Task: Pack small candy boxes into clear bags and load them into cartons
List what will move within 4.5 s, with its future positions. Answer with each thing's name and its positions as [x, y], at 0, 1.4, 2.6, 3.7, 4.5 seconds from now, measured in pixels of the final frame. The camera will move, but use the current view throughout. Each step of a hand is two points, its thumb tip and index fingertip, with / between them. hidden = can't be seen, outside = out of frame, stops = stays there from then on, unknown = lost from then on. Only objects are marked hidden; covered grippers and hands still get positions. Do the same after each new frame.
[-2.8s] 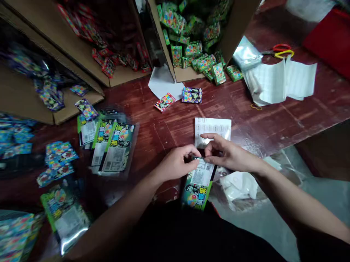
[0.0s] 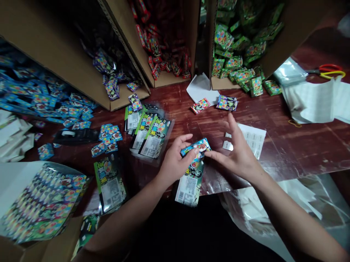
clear bag with green printed card: [191, 178] [186, 180] [182, 178] [182, 192] [184, 192]
left hand: [197, 149]/[193, 136] [191, 164]/[185, 150] [184, 166]/[179, 155] [183, 163]/[184, 164] [187, 168]/[189, 166]
right hand: [204, 156]/[225, 116] [210, 152]/[203, 126] [201, 161]/[208, 135] [196, 162]/[209, 135] [194, 169]/[194, 167]

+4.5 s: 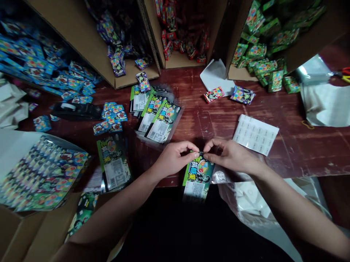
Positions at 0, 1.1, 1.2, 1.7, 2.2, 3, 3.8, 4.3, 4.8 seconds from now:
clear bag with green printed card: [199, 177] [103, 160] [95, 156] [88, 148] stops
clear bag with green printed card: [164, 122] [161, 116] [162, 126] [167, 147] [169, 157] [181, 157] [184, 141] [185, 139] [185, 139]
blue candy packet: hidden hidden hidden hidden hidden hidden hidden [117, 101] [166, 119]
purple candy packet: [143, 82] [143, 82] [143, 82] [143, 82] [143, 82] [143, 82] [143, 82] [144, 87] [175, 101]
left hand: [198, 155]/[199, 153] [110, 178]/[96, 161] [110, 175]/[90, 158] [171, 136]/[172, 131] [171, 147]/[180, 138] [182, 160]/[180, 151] [126, 121]/[113, 102] [105, 82]/[126, 108] [175, 105]/[164, 114]
right hand: [205, 156]/[204, 154] [132, 145]/[137, 116] [155, 152]/[159, 125] [176, 182]/[170, 158] [175, 142]/[177, 131] [190, 138]/[187, 138] [162, 110]/[168, 96] [139, 82]/[134, 65] [152, 92]/[151, 85]

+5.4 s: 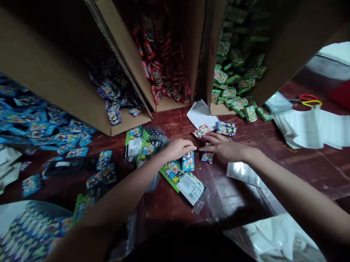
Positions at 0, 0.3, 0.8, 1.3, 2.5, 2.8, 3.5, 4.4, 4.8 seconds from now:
clear bag with green printed card: [183, 181] [183, 181] [183, 181] [183, 181] [183, 181] [183, 181] [183, 192] [168, 203] [173, 201]
blue candy packet: [188, 161] [192, 156] [198, 157] [198, 157] [198, 157] [198, 157] [198, 157] [197, 180] [197, 203]
purple candy packet: [208, 156] [209, 154] [206, 158] [206, 158] hidden hidden [209, 176] hidden hidden
red candy packet: [201, 131] [201, 131] [201, 130] [214, 135] [222, 172] [221, 175] hidden [225, 179] [225, 179]
green candy box: [251, 114] [251, 114] [251, 114] [251, 112] [244, 189] [241, 190] hidden [235, 191] [235, 191]
left hand: [195, 148]/[193, 152] [193, 168]/[195, 144] [203, 139]/[196, 125] [208, 136]/[218, 129] [223, 187]/[229, 159] [221, 192]/[228, 162] [191, 212]/[204, 169] [175, 221]/[172, 189] [177, 221]/[178, 187]
right hand: [219, 153]/[201, 150] [206, 164]/[209, 137] [221, 136]/[226, 118] [244, 120]/[254, 107] [246, 208]/[246, 188] [239, 203]/[235, 176] [211, 200]/[212, 164] [198, 193]/[196, 174] [199, 219]/[192, 195]

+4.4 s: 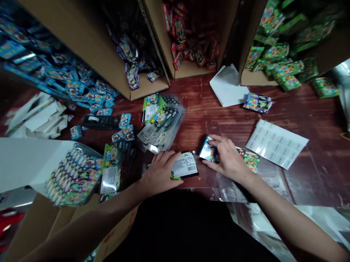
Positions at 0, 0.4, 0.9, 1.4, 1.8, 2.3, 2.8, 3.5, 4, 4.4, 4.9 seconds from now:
clear bag with green printed card: [176, 166] [180, 165] [185, 164] [186, 165] [190, 166] [191, 166] [195, 165] [195, 162] [197, 159] [202, 156] [205, 153]
blue candy packet: [208, 149] [204, 169] hidden hidden hidden hidden hidden hidden hidden hidden hidden
red candy packet: [240, 153] [240, 153] [227, 169] [224, 173] [220, 168] [216, 170] [218, 166] hidden hidden hidden hidden
green candy box: [250, 161] [250, 161] [250, 161] [250, 161] [250, 161] [250, 161] [232, 168] [226, 166] [228, 158] [232, 147] [234, 142]
left hand: [180, 180]/[181, 153] [182, 180]/[186, 153] [188, 180]/[192, 153] [189, 180]/[194, 154] [190, 181]/[196, 154] [193, 181]/[200, 155] [196, 179]/[201, 154] [199, 177]/[204, 151] [200, 173]/[204, 147] [210, 168]/[209, 141] [211, 164]/[212, 139]
right hand: [206, 162]/[208, 144] [203, 183]/[199, 162] [219, 177]/[212, 156] [215, 179]/[212, 161] [225, 181]/[219, 158] [217, 180]/[210, 159] [234, 178]/[228, 155] [224, 180]/[218, 155] [226, 174]/[222, 149] [226, 162]/[229, 134] [231, 142]/[231, 136]

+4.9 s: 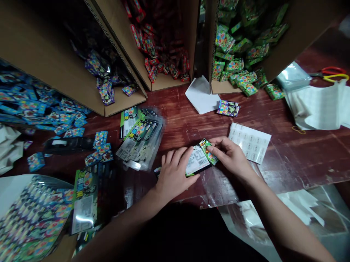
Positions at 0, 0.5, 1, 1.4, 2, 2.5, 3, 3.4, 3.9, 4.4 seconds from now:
clear bag with green printed card: [189, 163] [192, 171] [192, 176] [190, 184] [195, 186] [202, 186] [219, 183] [219, 183] [214, 183] [208, 183]
green candy box: [209, 151] [218, 129] hidden hidden hidden hidden hidden hidden hidden hidden
white sheet of small labels: [249, 143] [249, 143] [249, 143] [249, 143] [249, 143] [249, 143] [243, 141] [241, 143] [245, 143] [245, 143]
left hand: [196, 173]/[193, 148] [195, 157]/[195, 148] [194, 161]/[193, 154] [187, 165]/[188, 155] [195, 155]/[194, 156] [206, 162]/[205, 160] [234, 164]/[233, 162] [233, 162]/[233, 161] [223, 163]/[224, 158] [219, 166]/[216, 159]
right hand: [210, 149]/[209, 143] [221, 129]/[221, 122] [204, 153]/[199, 147] [202, 164]/[202, 156] [207, 159]/[206, 160] [228, 155]/[223, 150] [236, 123]/[234, 121] [245, 137]/[243, 137] [234, 158]/[227, 140] [222, 162]/[232, 140]

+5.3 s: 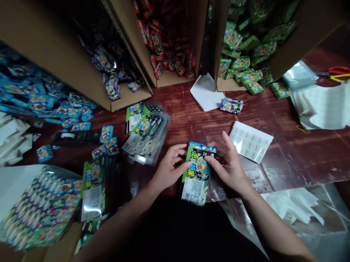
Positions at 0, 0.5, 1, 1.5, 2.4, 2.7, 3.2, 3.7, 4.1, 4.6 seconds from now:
clear bag with green printed card: [196, 176] [192, 184] [189, 188] [192, 188] [182, 189] [106, 183] [78, 187] [82, 198] stops
clear bag with green printed card: [138, 133] [138, 133] [138, 133] [138, 133] [138, 133] [138, 133] [137, 144] [162, 153] [171, 163] [176, 169]
left hand: [190, 165]/[185, 148] [185, 159]/[185, 160] [185, 160]/[187, 161] [188, 168]/[190, 164] [175, 173]/[178, 162] [104, 205]/[64, 190] [107, 190]/[88, 178] [163, 162]/[148, 144] [170, 169]/[175, 153] [173, 170]/[181, 155]
right hand: [210, 160]/[224, 132] [202, 167]/[214, 144] [199, 162]/[212, 137] [206, 164]/[216, 137] [187, 171]/[183, 163] [103, 155]/[108, 153] [142, 171]/[138, 155] [172, 174]/[166, 172] [177, 156]/[175, 141] [180, 153]/[179, 138]

